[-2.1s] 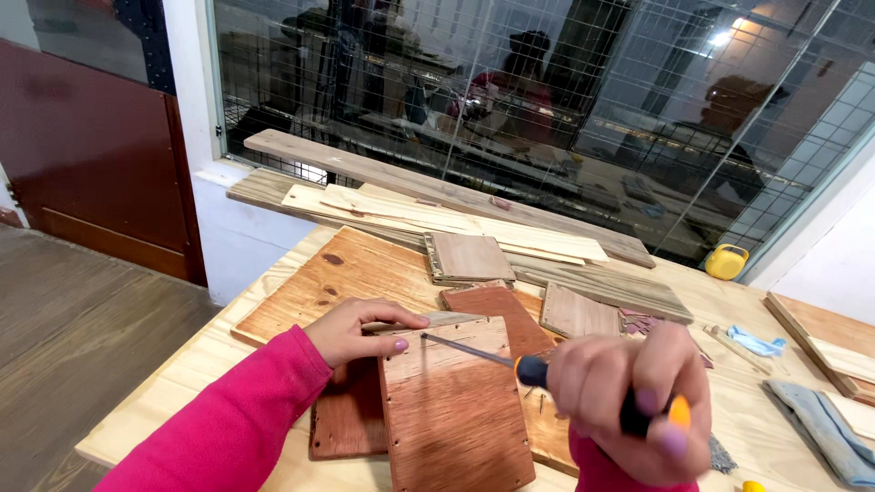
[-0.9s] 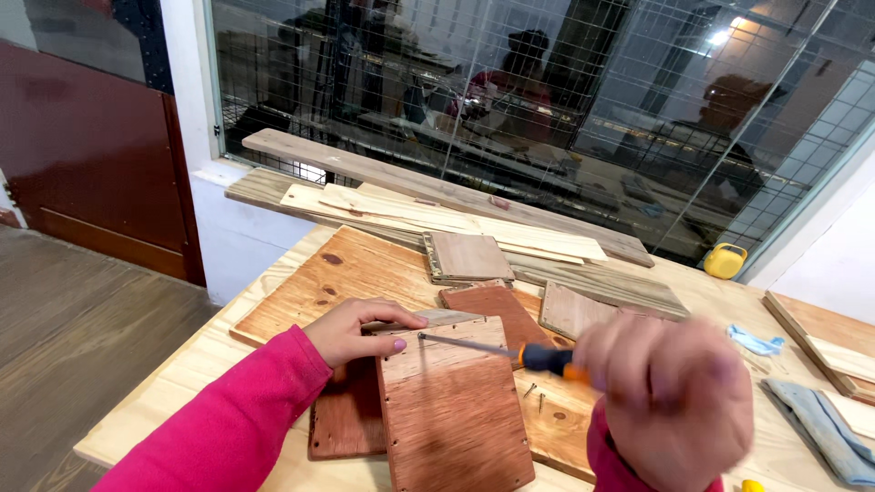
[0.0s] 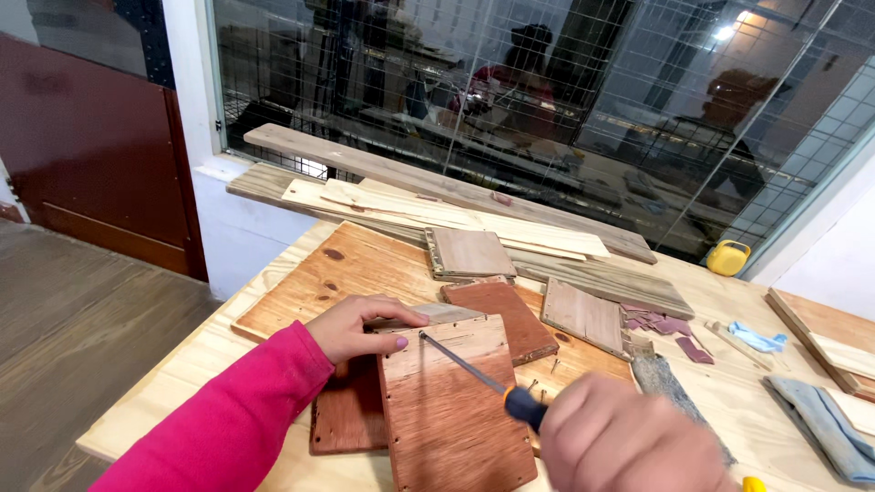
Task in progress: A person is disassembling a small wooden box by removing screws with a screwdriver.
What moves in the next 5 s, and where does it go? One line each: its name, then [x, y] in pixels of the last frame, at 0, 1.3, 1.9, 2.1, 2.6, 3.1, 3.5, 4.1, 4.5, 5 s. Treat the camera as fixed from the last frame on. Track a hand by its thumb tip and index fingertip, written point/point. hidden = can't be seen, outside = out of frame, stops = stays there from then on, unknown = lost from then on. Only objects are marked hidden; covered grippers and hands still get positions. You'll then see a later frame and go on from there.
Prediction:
black and orange screwdriver: [533, 411] [543, 396] [560, 350] [552, 363] [563, 362] [544, 370] [461, 430] [534, 382] [508, 407] [512, 394]
right hand: [677, 471]/[654, 477] [680, 466]/[643, 462] [696, 326]/[672, 359] [683, 366]/[667, 381] [708, 380]/[654, 377] [671, 413]/[622, 397] outside [663, 445]/[609, 410] outside/[583, 475] [653, 478]/[575, 476]

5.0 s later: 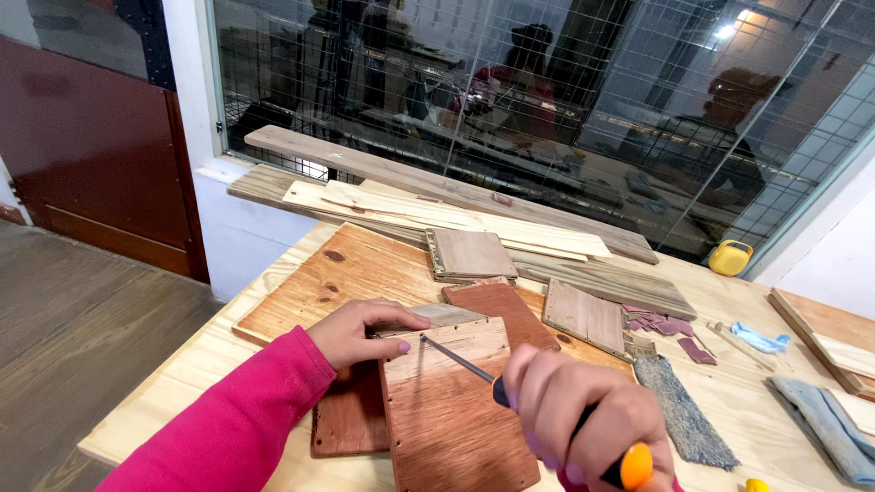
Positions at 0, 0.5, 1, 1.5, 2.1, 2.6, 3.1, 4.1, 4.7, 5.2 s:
black and orange screwdriver: [514, 395] [524, 406] [525, 413] [543, 373] [525, 383] [549, 374] [552, 361] [527, 389] [544, 379] [559, 357]
grey-brown plywood square: [440, 313] [441, 314] [439, 313] [421, 318] [421, 311] [415, 306] stops
small metal screw: [424, 339] [424, 338] [422, 338] [422, 337] [427, 326] stops
left hand: [407, 348]/[425, 329] [407, 348]/[425, 329] [407, 349]/[425, 329] [380, 333]/[372, 357] [413, 378]/[433, 343] [411, 376]/[426, 331] stops
right hand: [655, 478]/[577, 477] [655, 478]/[608, 485] outside/[632, 489] [668, 413]/[628, 416] [650, 464]/[609, 461] [690, 467]/[653, 461] [710, 411]/[658, 420] [636, 466]/[587, 446] [619, 450]/[587, 419] [612, 377]/[654, 345]

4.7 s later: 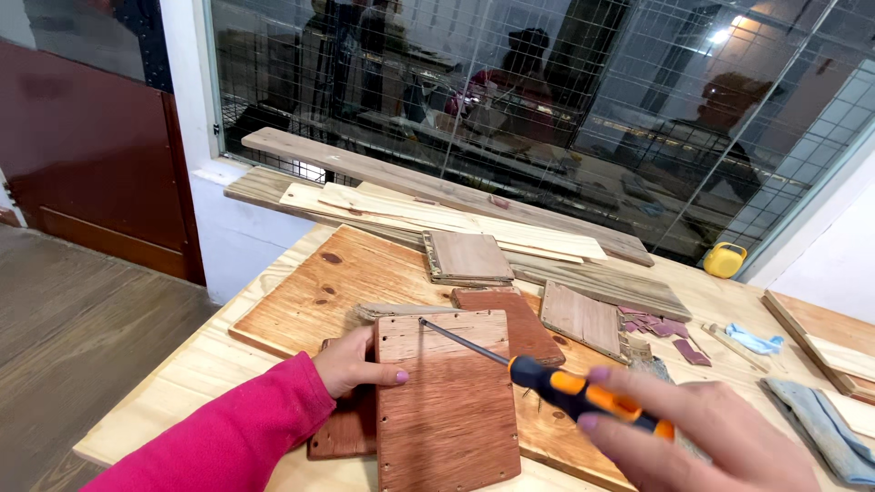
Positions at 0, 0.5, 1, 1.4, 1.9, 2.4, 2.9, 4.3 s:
black and orange screwdriver: [539, 379] [552, 359] [526, 371] [506, 382] [522, 370] [535, 368] [528, 368] [734, 376]
grey-brown plywood square: [409, 310] [408, 310] [409, 309] [409, 309] [417, 311] [447, 316] stops
left hand: [407, 377]/[422, 334] [407, 378]/[423, 337] [408, 377]/[423, 334] [407, 378]/[424, 336] [404, 377]/[422, 349] [389, 330]/[375, 335] [424, 339]/[426, 335] [407, 352]/[394, 339]
right hand: [612, 449]/[581, 418] [606, 378]/[648, 345] [556, 440]/[565, 395] [565, 418]/[574, 419] [556, 409]/[583, 385] [553, 398]/[599, 357] [553, 413]/[555, 371] [687, 382]/[755, 338]

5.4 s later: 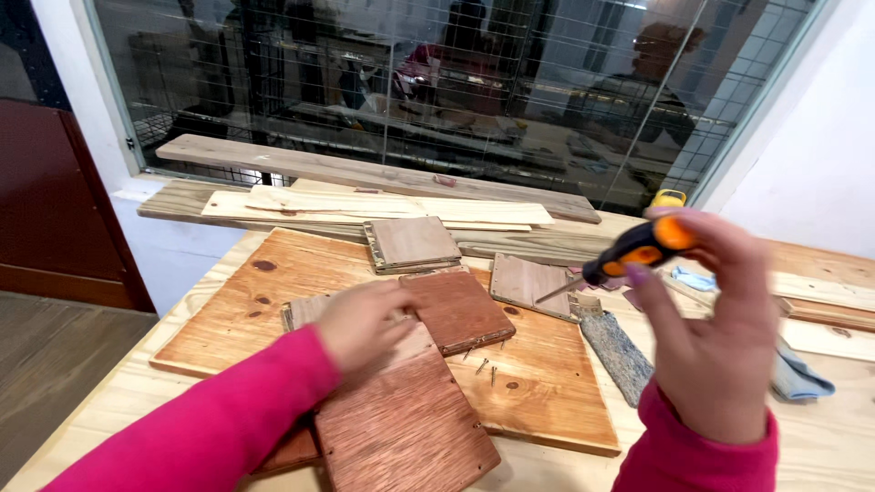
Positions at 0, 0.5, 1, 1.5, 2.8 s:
black and orange screwdriver: [608, 265] [532, 352] [491, 355] stops
reddish wooden panel with pale end and screw holes: [402, 417] [402, 417] [410, 413] [404, 429] [413, 241]
left hand: [415, 319]/[427, 306] [265, 430]/[282, 406] [326, 482]/[334, 453] [359, 478]/[385, 458] [293, 306]/[278, 301]
right hand: [632, 266]/[680, 223] [561, 395]/[536, 374] [501, 441]/[499, 411] [488, 440]/[480, 397] [400, 257]/[404, 269]

